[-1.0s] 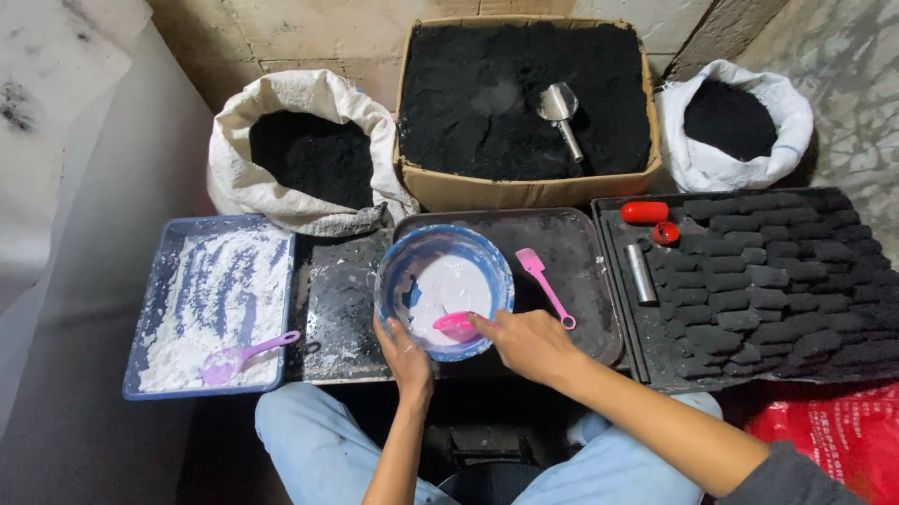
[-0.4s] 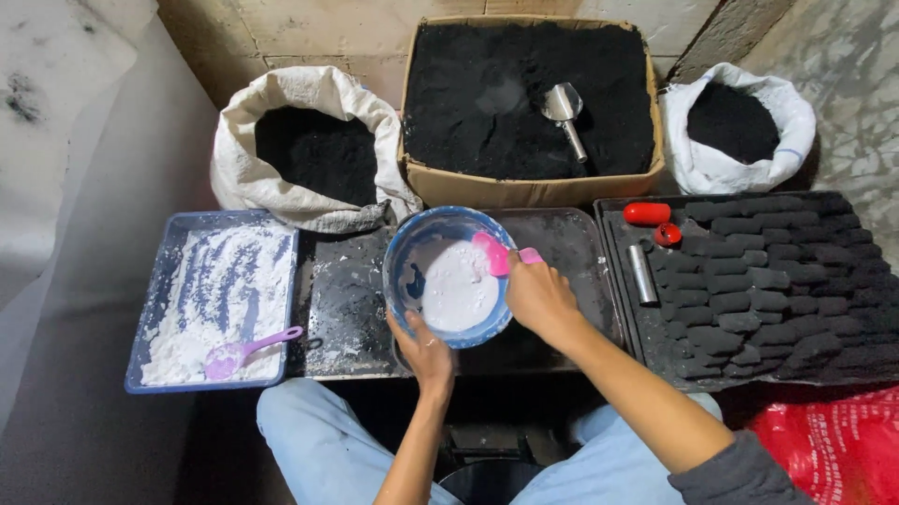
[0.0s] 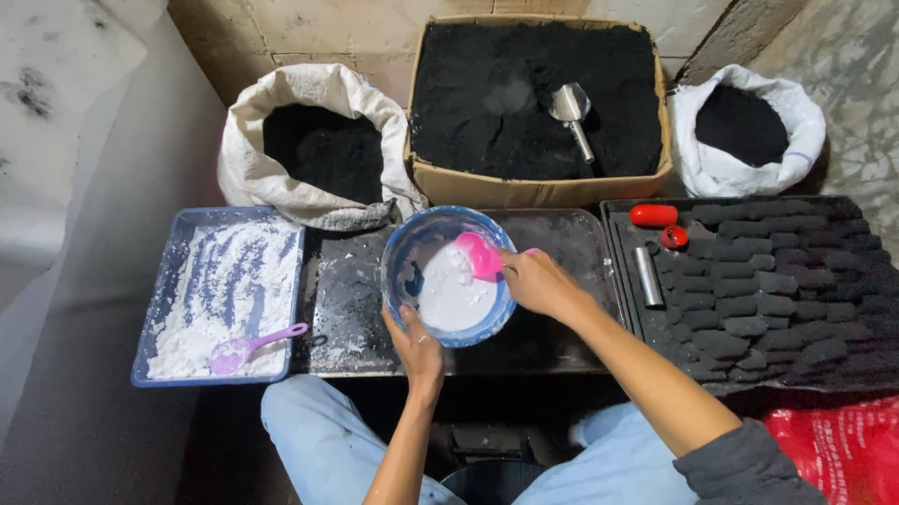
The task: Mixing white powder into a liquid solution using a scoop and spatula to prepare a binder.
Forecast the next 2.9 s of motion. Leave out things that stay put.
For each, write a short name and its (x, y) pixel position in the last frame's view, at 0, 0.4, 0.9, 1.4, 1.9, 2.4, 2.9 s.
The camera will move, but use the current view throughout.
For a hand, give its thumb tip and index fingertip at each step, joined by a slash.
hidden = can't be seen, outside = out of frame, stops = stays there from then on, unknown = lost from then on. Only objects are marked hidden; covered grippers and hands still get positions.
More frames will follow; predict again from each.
blue mixing bowl: (449, 276) (456, 286) (455, 289) (456, 293) (446, 284) (459, 285) (465, 296)
bright pink plastic scoop: (480, 257) (475, 269) (466, 275) (457, 288) (462, 321) (476, 253) (496, 284)
right hand: (501, 274)/(498, 275) (498, 278)/(486, 271) (487, 281)/(476, 273) (488, 295)/(473, 284) (507, 326)/(482, 311) (520, 275)/(496, 257) (546, 301)/(506, 272)

